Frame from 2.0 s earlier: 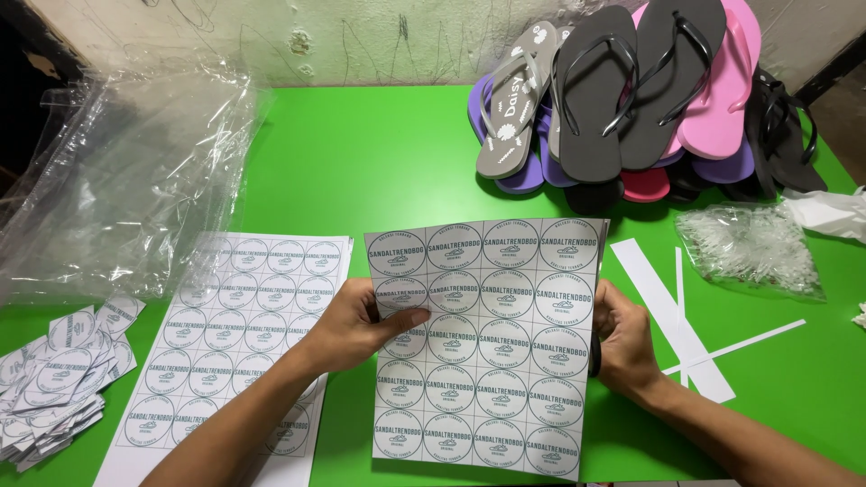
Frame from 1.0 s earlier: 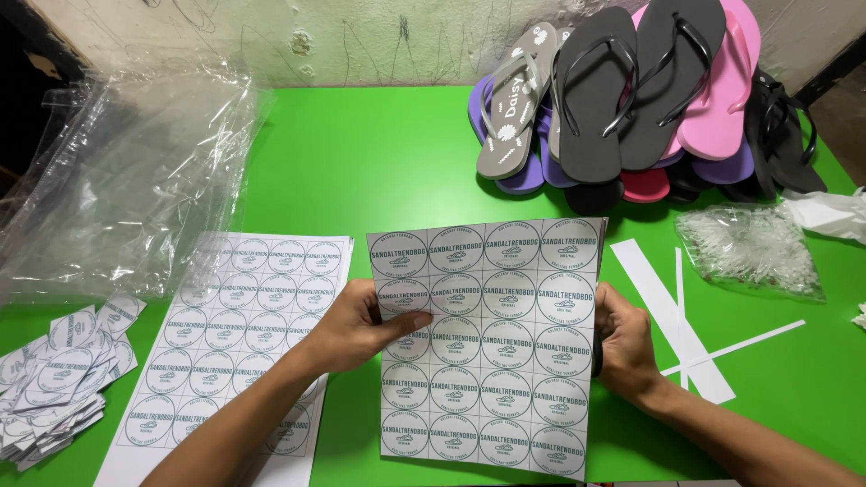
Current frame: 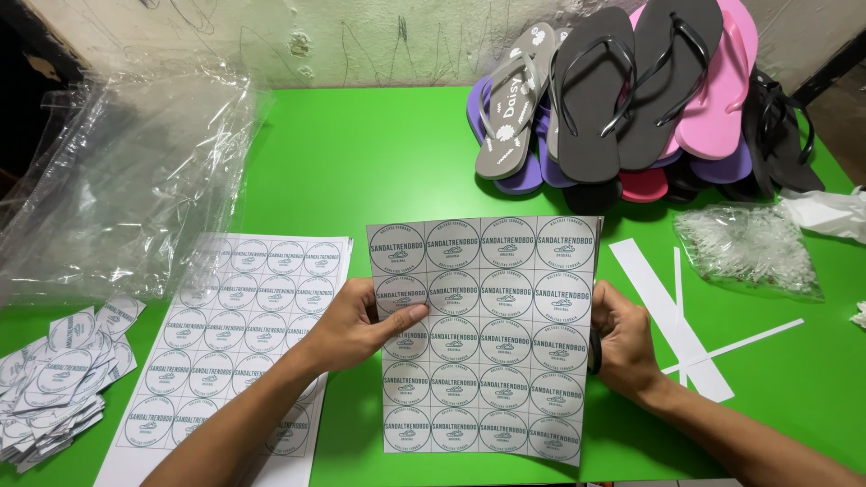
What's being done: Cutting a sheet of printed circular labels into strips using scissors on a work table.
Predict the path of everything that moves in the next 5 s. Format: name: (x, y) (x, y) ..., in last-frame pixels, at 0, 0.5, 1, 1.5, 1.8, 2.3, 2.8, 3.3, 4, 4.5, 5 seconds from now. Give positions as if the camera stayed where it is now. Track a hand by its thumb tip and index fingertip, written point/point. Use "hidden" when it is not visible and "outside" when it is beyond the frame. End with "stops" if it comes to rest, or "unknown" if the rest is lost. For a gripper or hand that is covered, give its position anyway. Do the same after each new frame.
sheet of printed circular labels: (483, 338) (483, 343) (485, 352) (485, 352) (485, 352) (485, 353) (466, 301) (400, 233) (428, 239) (434, 237) (491, 301)
black-handled scissors: (594, 335) (594, 335) (598, 325) (597, 325) (597, 325) (597, 325) (617, 278) (690, 288) (761, 341) (623, 282) (682, 230)
thin white paper strip: hidden hidden hidden hidden hidden hidden (570, 227) (589, 235) (634, 265) stops
left hand: (417, 318)/(424, 317) (418, 318)/(430, 309) (418, 324)/(431, 315) (428, 322)/(412, 335) (428, 322)/(417, 332) (427, 322)/(424, 328) (400, 289)/(407, 280) (336, 243)/(339, 233) (366, 253)/(350, 291) (370, 265)/(357, 287) (311, 288)/(413, 288)
right hand: (546, 331)/(573, 322) (545, 331)/(574, 322) (550, 331)/(580, 321) (559, 331)/(594, 330) (556, 333)/(600, 331) (555, 334)/(593, 329) (591, 278)/(597, 293) (663, 304)/(688, 311) (731, 372)/(737, 298) (580, 322)/(586, 274) (631, 269)/(635, 230)

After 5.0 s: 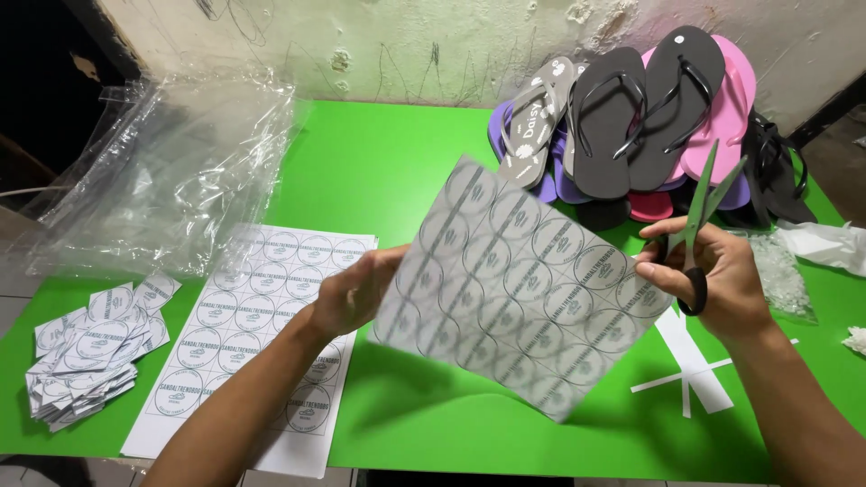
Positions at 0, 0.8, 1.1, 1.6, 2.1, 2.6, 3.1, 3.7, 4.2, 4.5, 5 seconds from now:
sheet of printed circular labels: (518, 288) (429, 166) (418, 161) (447, 186) (457, 196) stops
black-handled scissors: (690, 237) (600, 272) (560, 315) (557, 310) (559, 307) stops
left hand: (369, 256)/(451, 268) (351, 197)/(356, 195) (340, 197)/(347, 195) (366, 223)/(371, 228) (372, 228)/(378, 234) (374, 226)/(379, 234) (376, 226)/(381, 234) (374, 227)/(380, 235) (385, 222)/(377, 249) stops
right hand: (643, 271)/(647, 236) (574, 302)/(587, 277) (541, 342)/(553, 320) (536, 337)/(550, 323) (539, 334)/(548, 318) (540, 332)/(545, 315) (541, 334)/(545, 316) (543, 334)/(545, 316) (549, 331)/(564, 320) (548, 331)/(561, 319) (548, 332)/(569, 320)

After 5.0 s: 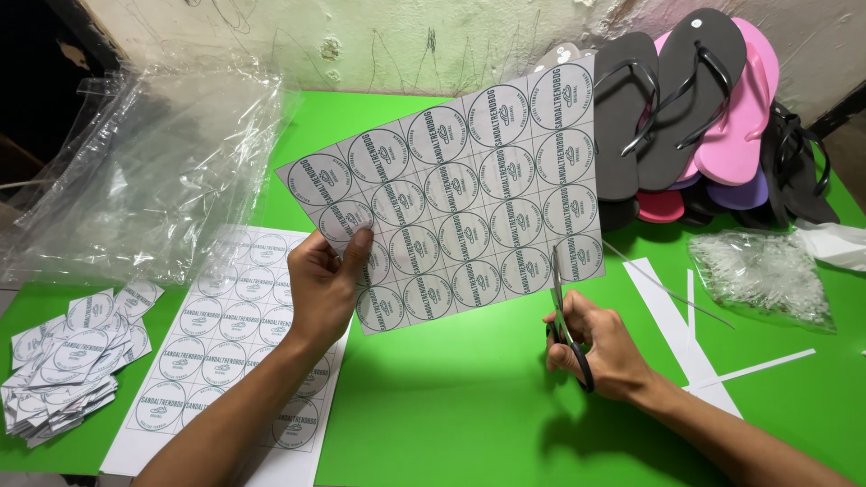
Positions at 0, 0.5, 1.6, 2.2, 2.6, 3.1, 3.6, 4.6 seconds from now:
left hand: (368, 233)/(361, 261) (368, 233)/(361, 262) (368, 232)/(359, 262) (368, 234)/(359, 263) (368, 233)/(359, 263) (368, 233)/(357, 263) (368, 234)/(363, 256) (383, 248)/(377, 235)

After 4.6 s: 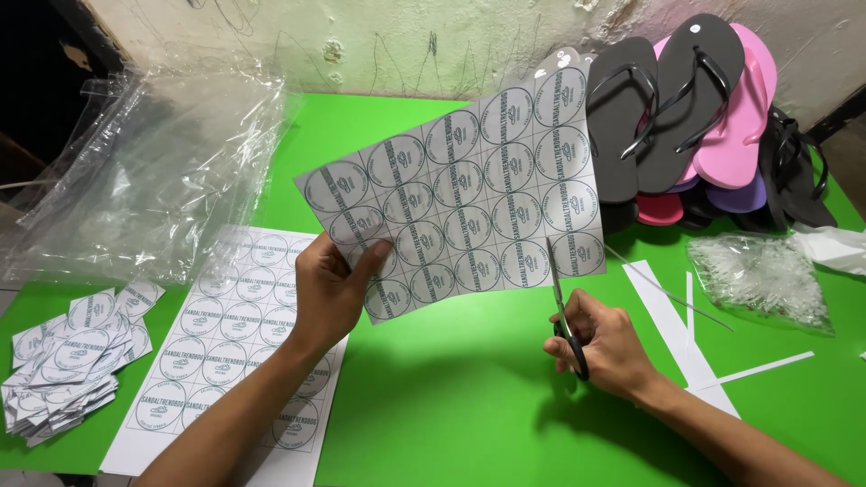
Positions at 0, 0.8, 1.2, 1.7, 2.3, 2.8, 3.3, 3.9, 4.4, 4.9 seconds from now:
sheet of printed circular labels: (463, 200) (477, 222) (477, 222) (478, 222) (478, 221) (478, 220) (478, 222) (484, 236) stops
left hand: (385, 249)/(379, 236) (397, 259)/(389, 255) (391, 261)/(383, 258) (393, 259)/(385, 257) (392, 260)/(384, 256) (394, 258)/(385, 254) (393, 261)/(385, 254) (392, 271)/(385, 268) (403, 267)/(396, 263) (400, 269)/(395, 262)
right hand: (542, 345)/(569, 333) (542, 340)/(557, 322) (543, 338)/(553, 323) (547, 341)/(556, 324) (547, 341)/(556, 323) (548, 340)/(559, 323) (547, 338)/(559, 323) (542, 331)/(563, 319) stops

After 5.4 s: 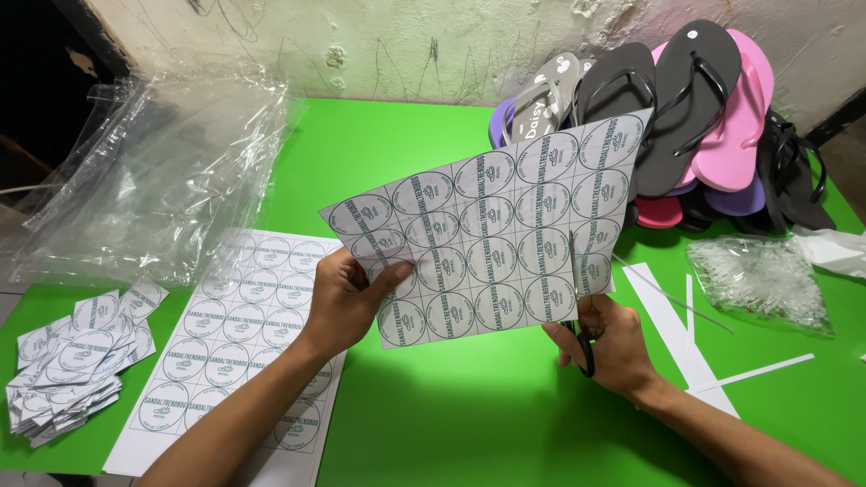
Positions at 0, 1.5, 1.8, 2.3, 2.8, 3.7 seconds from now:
sheet of printed circular labels: (487, 238) (456, 212) (457, 220) (472, 232) (485, 252) (498, 264)
black-handled scissors: (576, 313) (558, 325) (561, 318) (564, 312) (572, 307) (583, 307)
left hand: (407, 270)/(402, 263) (376, 248)/(372, 246) (392, 243)/(387, 240) (398, 251)/(391, 256) (410, 264)/(408, 259) (420, 286)/(426, 267)
right hand: (549, 329)/(566, 324) (534, 351)/(552, 338) (543, 349)/(549, 333) (546, 347)/(551, 335) (548, 339)/(557, 328) (558, 342)/(576, 321)

